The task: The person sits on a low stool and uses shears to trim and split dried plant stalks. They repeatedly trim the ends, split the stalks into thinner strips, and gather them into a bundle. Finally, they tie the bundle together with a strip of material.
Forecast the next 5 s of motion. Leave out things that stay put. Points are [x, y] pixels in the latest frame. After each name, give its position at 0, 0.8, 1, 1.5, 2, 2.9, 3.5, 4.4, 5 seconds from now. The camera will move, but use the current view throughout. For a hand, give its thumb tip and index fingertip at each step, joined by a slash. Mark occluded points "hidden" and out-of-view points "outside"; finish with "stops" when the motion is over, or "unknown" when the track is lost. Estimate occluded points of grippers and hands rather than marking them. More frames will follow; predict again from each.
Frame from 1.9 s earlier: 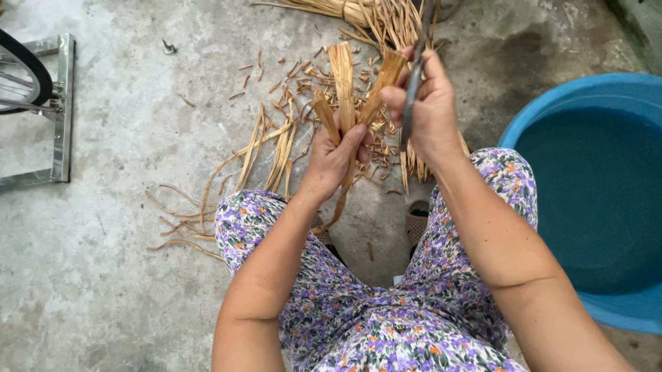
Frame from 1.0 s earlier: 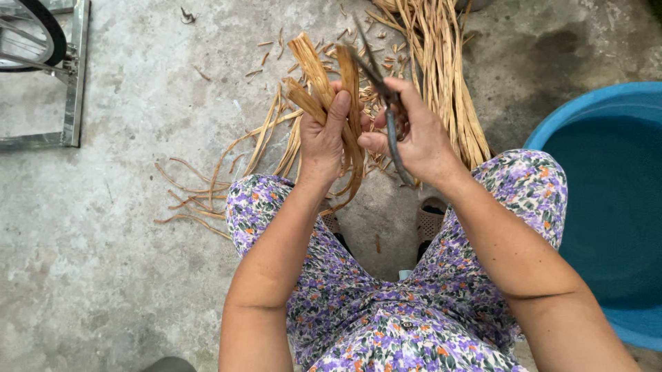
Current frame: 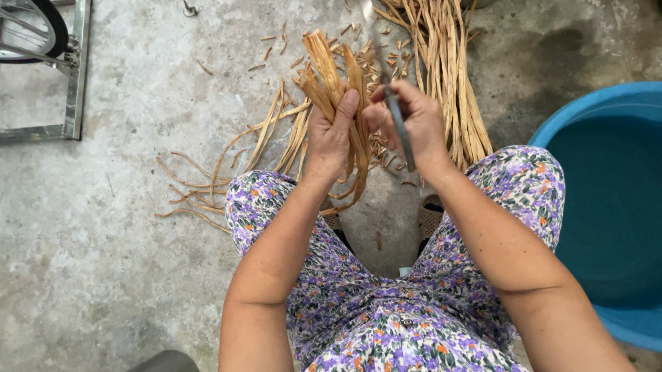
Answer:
dark metal shears: [389, 95] [421, 60] [413, 71] [416, 74] [405, 90] [360, 108] [365, 109] [394, 91] [413, 72]
bunch of dried stalks: [339, 103] [364, 113] [348, 114] [348, 118] [341, 118] [321, 109] [326, 112] [359, 113] [351, 123]
left hand: [351, 92]/[359, 95] [362, 107]/[370, 89] [366, 111]/[360, 103] [367, 113]/[362, 102] [356, 103]/[359, 96] [328, 89]/[329, 87] [337, 96]/[336, 95] [378, 116]/[367, 90] [367, 116]/[368, 110]
right hand: [365, 110]/[375, 100] [378, 98]/[396, 67] [374, 100]/[392, 72] [371, 106]/[395, 65] [369, 109]/[387, 70] [345, 144]/[353, 110] [344, 139]/[363, 112] [361, 100]/[376, 81] [375, 97]/[390, 70]

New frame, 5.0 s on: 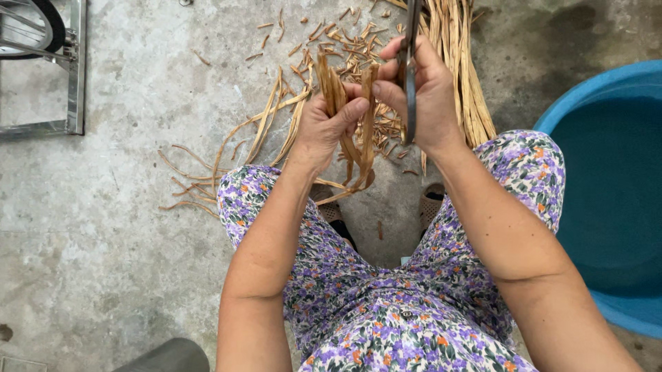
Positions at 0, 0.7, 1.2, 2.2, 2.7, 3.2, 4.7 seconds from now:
dark metal shears: [409, 57] [355, 94] [366, 98] [374, 93] [419, 108] [386, 203] [387, 94]
bunch of dried stalks: [346, 112] [323, 101] [325, 103] [355, 95] [334, 120] [293, 127] [263, 89]
left hand: [362, 104]/[364, 97] [327, 81]/[328, 80] [331, 77]/[334, 80] [353, 92]/[349, 53] unknown
right hand: [370, 84]/[385, 55] [334, 135]/[356, 83] [342, 119]/[357, 98] [356, 85]/[362, 67] [361, 145]/[371, 116] [391, 215]/[378, 203] [370, 119]/[367, 109]

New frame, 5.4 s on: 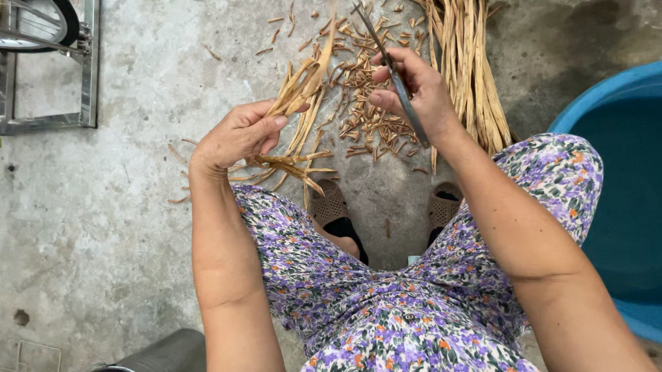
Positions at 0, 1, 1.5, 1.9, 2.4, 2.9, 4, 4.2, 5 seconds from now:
dark metal shears: [392, 70] [374, 84] [389, 69] [336, 144] [394, 165] [491, 81] [528, 79] [477, 68] [438, 50]
bunch of dried stalks: [284, 105] [291, 113] [277, 106] [276, 72] [315, 106] [471, 107] hidden hidden hidden
bunch of dried stalks: [303, 132] [303, 132] [303, 132] [303, 132] [303, 132] [303, 132] [307, 133] [293, 110] [371, 109]
left hand: [285, 118]/[304, 106] [286, 131]/[303, 118] [274, 113]/[290, 108] [262, 51]/[287, 44] outside/[192, 20] unknown
right hand: [368, 96]/[375, 65] [361, 115]/[354, 87] [368, 94]/[372, 84] [315, 158]/[315, 119] [377, 178]/[379, 155] [471, 72]/[481, 63] [508, 71]/[525, 65] [463, 55]/[470, 50] [385, 90]/[397, 68]

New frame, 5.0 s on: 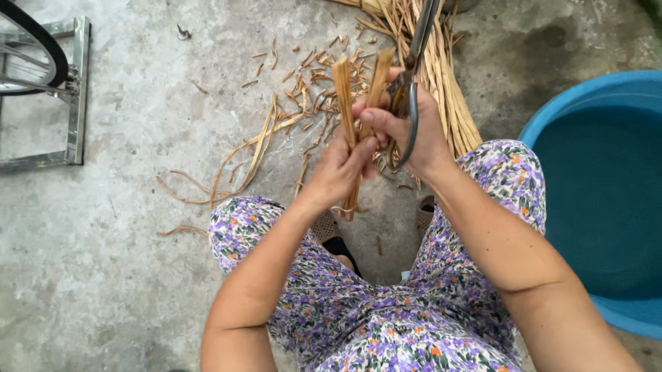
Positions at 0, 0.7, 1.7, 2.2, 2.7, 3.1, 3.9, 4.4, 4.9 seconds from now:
dark metal shears: [410, 74] [435, 73] [370, 105] [398, 88] [371, 108] [369, 116] [419, 84] [414, 84] [399, 86]
bunch of dried stalks: [354, 129] [365, 111] [334, 113] [331, 112] [326, 110] [320, 111] [362, 111] [347, 130] [338, 131]
left hand: [374, 143]/[365, 105] [373, 122]/[379, 113] [346, 108]/[347, 103] [346, 109]/[352, 100] [331, 111]/[340, 91] [328, 109]/[334, 99] [365, 124]/[359, 91] [340, 112]/[348, 117] [360, 125]/[361, 119]
right hand: [365, 112]/[374, 92] [394, 92]/[404, 72] [348, 140]/[369, 103] [370, 109]/[380, 94] [346, 139]/[357, 110] [348, 150]/[359, 115] [376, 99]/[396, 77] [372, 110]/[386, 79] [365, 115]/[379, 81]

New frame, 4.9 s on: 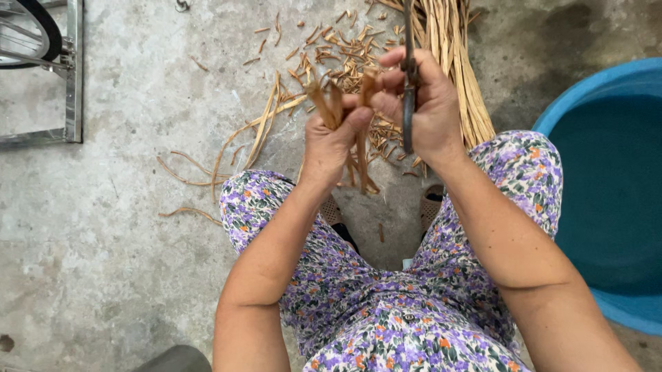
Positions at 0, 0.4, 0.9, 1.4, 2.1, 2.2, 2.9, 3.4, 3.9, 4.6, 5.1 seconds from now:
dark metal shears: [410, 70] [365, 104] [360, 102] [369, 99] [395, 88] [413, 87] [434, 103] [415, 116] [373, 103] [360, 93] [360, 94]
bunch of dried stalks: [343, 119] [321, 111] [326, 111] [328, 109] [282, 113] [248, 121] [252, 157] [284, 204] [264, 107] [315, 105] [320, 109]
left hand: [366, 110]/[368, 104] [332, 93]/[334, 87] [337, 94]/[340, 97] [342, 95]/[349, 101] [278, 76]/[287, 83] [217, 80]/[230, 88] [267, 147]/[269, 141] [313, 164]/[307, 156] [281, 85]/[287, 82] [330, 89]/[337, 81] [339, 94]/[343, 88]
right hand: [372, 101]/[389, 64] [350, 152]/[363, 92] [341, 149]/[360, 83] [349, 124]/[356, 111] [371, 101]/[378, 90] [387, 92]/[393, 81] [412, 129]/[417, 96] [410, 149]/[416, 115] [360, 139]/[373, 99] [344, 142]/[362, 83] [338, 141]/[365, 82]

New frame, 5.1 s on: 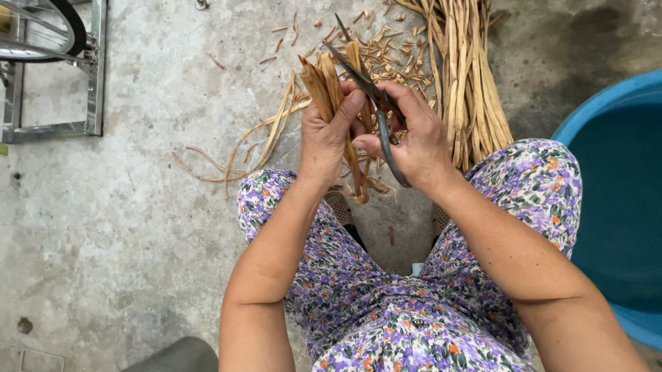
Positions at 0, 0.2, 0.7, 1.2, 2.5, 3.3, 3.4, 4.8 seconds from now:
dark metal shears: [376, 97] [375, 97] [386, 95] [458, 85] [479, 105] [420, 65] [417, 58] [374, 123]
bunch of dried stalks: [336, 112] [336, 113] [342, 114] [173, 128] [289, 158] [324, 106] [341, 105] [333, 103]
left hand: [356, 97]/[359, 91] [358, 98]/[360, 95] [363, 100]/[367, 98] [136, 86]/[158, 81] [310, 135]/[299, 125] [330, 121]/[331, 110] [341, 133]/[344, 115] [333, 68]/[349, 68]
right hand: [353, 144]/[382, 86] [350, 145]/[380, 84] [361, 125]/[374, 90] [438, 95]/[434, 82] [454, 131]/[464, 118] [385, 100]/[394, 84] [379, 91]/[388, 75] [377, 158]/[378, 119]

